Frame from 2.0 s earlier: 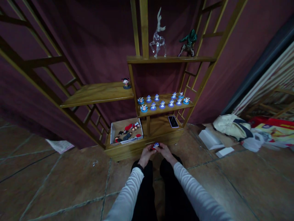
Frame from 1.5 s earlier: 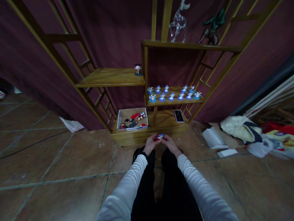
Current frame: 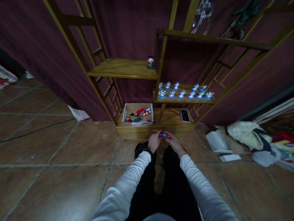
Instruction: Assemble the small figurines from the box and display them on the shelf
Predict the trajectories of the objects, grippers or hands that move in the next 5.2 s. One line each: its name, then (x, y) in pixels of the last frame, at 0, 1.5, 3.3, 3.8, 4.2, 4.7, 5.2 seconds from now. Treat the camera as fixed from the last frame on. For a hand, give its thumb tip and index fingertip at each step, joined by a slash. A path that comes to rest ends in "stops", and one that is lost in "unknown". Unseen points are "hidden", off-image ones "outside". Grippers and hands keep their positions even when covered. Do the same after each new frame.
blue and white figurine with red base: (164, 134) (165, 130) (185, 86) stops
left hand: (160, 138)/(163, 131) (166, 134)/(166, 131) unknown
right hand: (165, 139)/(164, 133) (165, 133)/(164, 129) (185, 87)/(184, 84) (184, 85)/(183, 83) (189, 74)/(188, 79) (197, 99)/(192, 99) (162, 131)/(159, 130)

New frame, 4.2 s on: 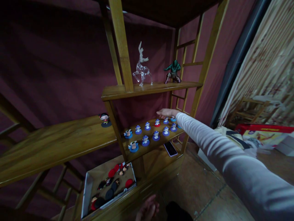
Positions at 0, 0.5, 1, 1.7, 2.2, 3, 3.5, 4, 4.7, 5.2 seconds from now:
dark round figurine base: (115, 187) (115, 187) (115, 187) (112, 188) (114, 177) (77, 195) (73, 197) (103, 184) (116, 182) (117, 183)
black-haired figurine in dark outfit: (117, 182) (117, 182) (117, 182) (117, 182) (117, 182) (117, 182) (116, 181) (116, 179) (125, 177) (126, 177)
right hand: (156, 113)/(158, 117) (177, 146)/(171, 144) (153, 210)/(150, 207) (117, 184)/(116, 183) (118, 177)/(117, 176) (117, 168)/(115, 169) (109, 186)/(108, 183) (117, 180)/(117, 178) (124, 179)/(122, 176) (124, 180)/(120, 177)

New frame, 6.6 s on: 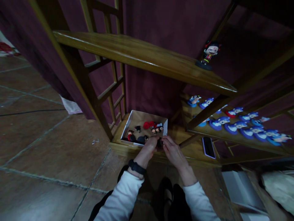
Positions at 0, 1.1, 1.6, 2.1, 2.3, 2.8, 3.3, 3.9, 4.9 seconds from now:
dark round figurine base: (159, 144) (161, 155) (167, 206) outside (165, 213) (166, 202) (166, 204) (167, 205) (168, 205)
black-haired figurine in dark outfit: (162, 142) (161, 146) (166, 189) (165, 202) (165, 194) (166, 187) (165, 187) (165, 187) (167, 187)
left hand: (160, 138)/(162, 139) (160, 150)/(162, 149) (166, 194)/(167, 196) (167, 214)/(169, 209) (167, 208)/(167, 202) (166, 194)/(164, 187) (165, 196)/(164, 188) (165, 194)/(161, 188) (168, 201)/(166, 191)
right hand: (165, 145)/(158, 141) (163, 154)/(162, 151) (175, 214)/(170, 199) outside/(172, 216) (172, 215)/(170, 205) (170, 206)/(172, 199) (172, 209)/(171, 202) (173, 209)/(174, 204) (173, 211)/(173, 194)

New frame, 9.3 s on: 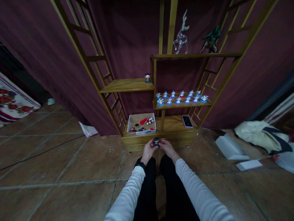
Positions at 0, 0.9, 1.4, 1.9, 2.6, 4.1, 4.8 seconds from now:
left hand: (159, 147)/(156, 140) (157, 148)/(155, 142) (156, 149)/(155, 145) (156, 147)/(155, 142) (154, 149)/(156, 141) (154, 143)/(154, 143) (155, 144)/(154, 143)

